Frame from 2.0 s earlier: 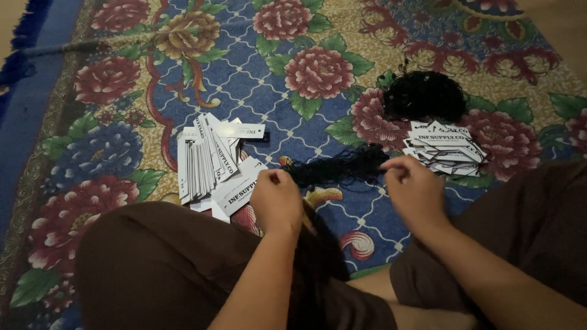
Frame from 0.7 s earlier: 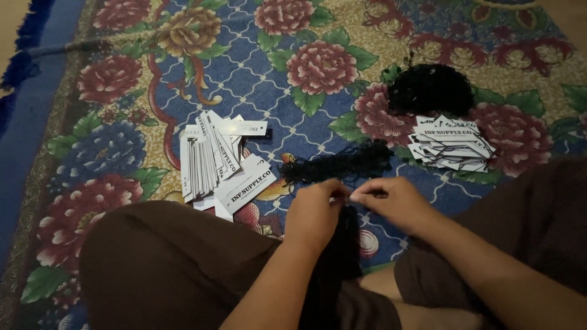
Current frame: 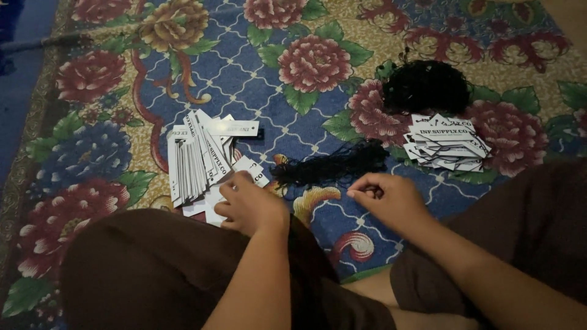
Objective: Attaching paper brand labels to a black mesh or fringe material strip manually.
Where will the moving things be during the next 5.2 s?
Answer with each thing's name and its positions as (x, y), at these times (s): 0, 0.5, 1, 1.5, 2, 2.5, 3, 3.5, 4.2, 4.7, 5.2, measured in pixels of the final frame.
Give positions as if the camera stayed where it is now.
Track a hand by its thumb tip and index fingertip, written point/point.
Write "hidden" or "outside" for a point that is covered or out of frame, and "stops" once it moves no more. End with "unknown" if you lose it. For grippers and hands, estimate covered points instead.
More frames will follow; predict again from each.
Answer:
white paper brand label: (241, 174) (241, 174) (242, 167) (318, 183) (324, 186) (334, 185) (328, 185) (331, 188) (356, 214) (351, 222) (350, 216)
thin black tag string: (349, 192) (350, 193) (349, 192) (346, 195) (354, 184) (361, 180) (359, 186) (358, 185) hidden hidden hidden
left hand: (260, 192)/(251, 181) (257, 192)/(248, 181) (244, 174)/(237, 176) (284, 164)/(263, 155) (328, 180)/(305, 176) (325, 183)/(315, 176) (336, 183)/(314, 187) (347, 188)/(324, 176) (345, 180)/(348, 183) (350, 193)/(349, 193) (351, 188)/(350, 191)
right hand: (354, 199)/(353, 192) (355, 198)/(354, 192) (355, 196)/(354, 190) (352, 196)/(351, 191) (359, 187)/(355, 184) (366, 178)/(362, 177) (359, 192)/(354, 187) (361, 190)/(354, 184) (357, 189)/(350, 184) (360, 185)/(352, 183) (363, 185)/(355, 182)

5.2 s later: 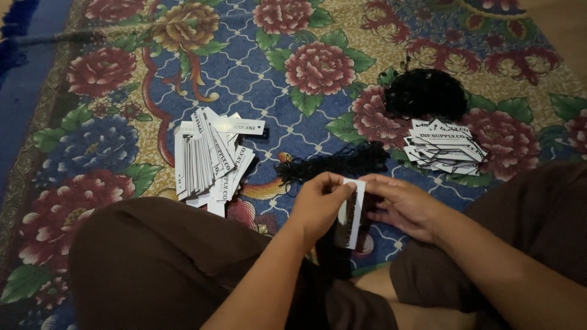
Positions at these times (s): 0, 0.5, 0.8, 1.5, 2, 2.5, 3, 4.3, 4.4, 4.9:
white paper brand label: (351, 214) (353, 215) (354, 213) (356, 198) (342, 217) (362, 201) (385, 192) (374, 191) (370, 198) (378, 211)
thin black tag string: hidden hidden hidden hidden hidden (334, 170) (332, 169) (335, 167) (335, 166) (350, 184)
left hand: (352, 188)/(351, 191) (356, 188)/(352, 188) (355, 188)/(346, 183) (354, 189)/(354, 187) (345, 192)/(346, 194) (280, 166)/(290, 166) (263, 167)/(274, 166) (295, 173)/(292, 176) (310, 167)/(305, 170) (350, 192)/(348, 189)
right hand: (363, 185)/(356, 183) (363, 186)/(354, 182) (362, 188)/(352, 185) (366, 187)/(354, 187) (355, 200)/(348, 201) (370, 178)/(366, 177) (389, 167)/(382, 165) (385, 168)/(382, 171) (379, 172)/(376, 174) (366, 174)/(354, 187)

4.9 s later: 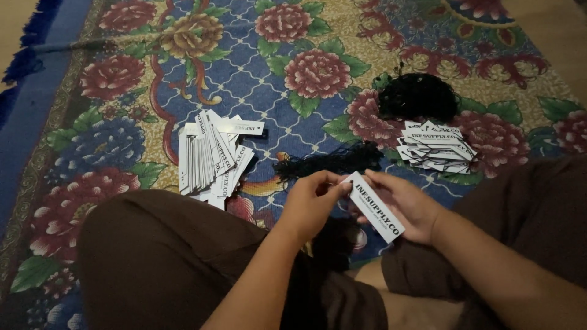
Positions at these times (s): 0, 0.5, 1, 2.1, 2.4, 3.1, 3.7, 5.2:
white paper brand label: (375, 207) (370, 196) (360, 194) (351, 214) (335, 201) (320, 187) (343, 182) (437, 147)
thin black tag string: (349, 181) (344, 178) (335, 178) (326, 191) (307, 184) (291, 180) (314, 183) (417, 158)
left hand: (349, 188)/(347, 186) (343, 177)/(343, 177) (332, 175)/(335, 181) (341, 202)/(334, 208) (325, 193)/(316, 198) (312, 182)/(307, 187) (331, 185)/(321, 188) (329, 185)/(334, 196)
right hand: (364, 171)/(352, 184) (363, 167)/(347, 197) (357, 170)/(350, 199) (352, 204)/(353, 204) (356, 200)/(354, 201) (363, 192)/(359, 193) (371, 176)/(370, 174) (473, 140)/(468, 136)

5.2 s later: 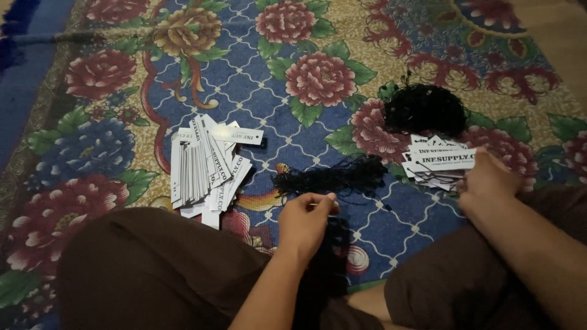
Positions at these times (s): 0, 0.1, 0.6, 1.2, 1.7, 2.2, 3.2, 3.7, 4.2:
thin black tag string: hidden hidden hidden (352, 203) (359, 208) (345, 212) (348, 188) (346, 189) (344, 209)
left hand: (330, 199)/(334, 210) (329, 198)/(333, 210) (325, 200)/(330, 209) (335, 211)/(334, 211) (336, 211)/(336, 212) (342, 218)/(345, 197) (289, 197)/(297, 201) (312, 196)/(317, 190) (346, 219)/(343, 210)
right hand: (481, 153)/(475, 148) (482, 155)/(478, 148) (445, 163)/(445, 143) (371, 209)/(369, 204) (387, 215)/(385, 207) (357, 219)/(349, 212) (398, 180)/(399, 181) (374, 192)/(378, 178) (353, 215)/(348, 206)

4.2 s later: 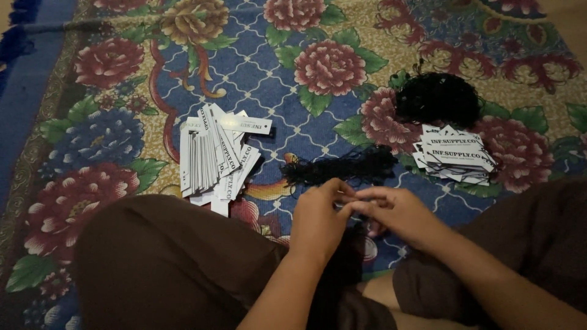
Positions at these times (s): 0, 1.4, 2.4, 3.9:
white paper brand label: (238, 173) (248, 159) (242, 159) (379, 223)
left hand: (353, 209)/(350, 200) (275, 194)/(254, 183) (264, 195)/(245, 189) (358, 214)/(343, 205)

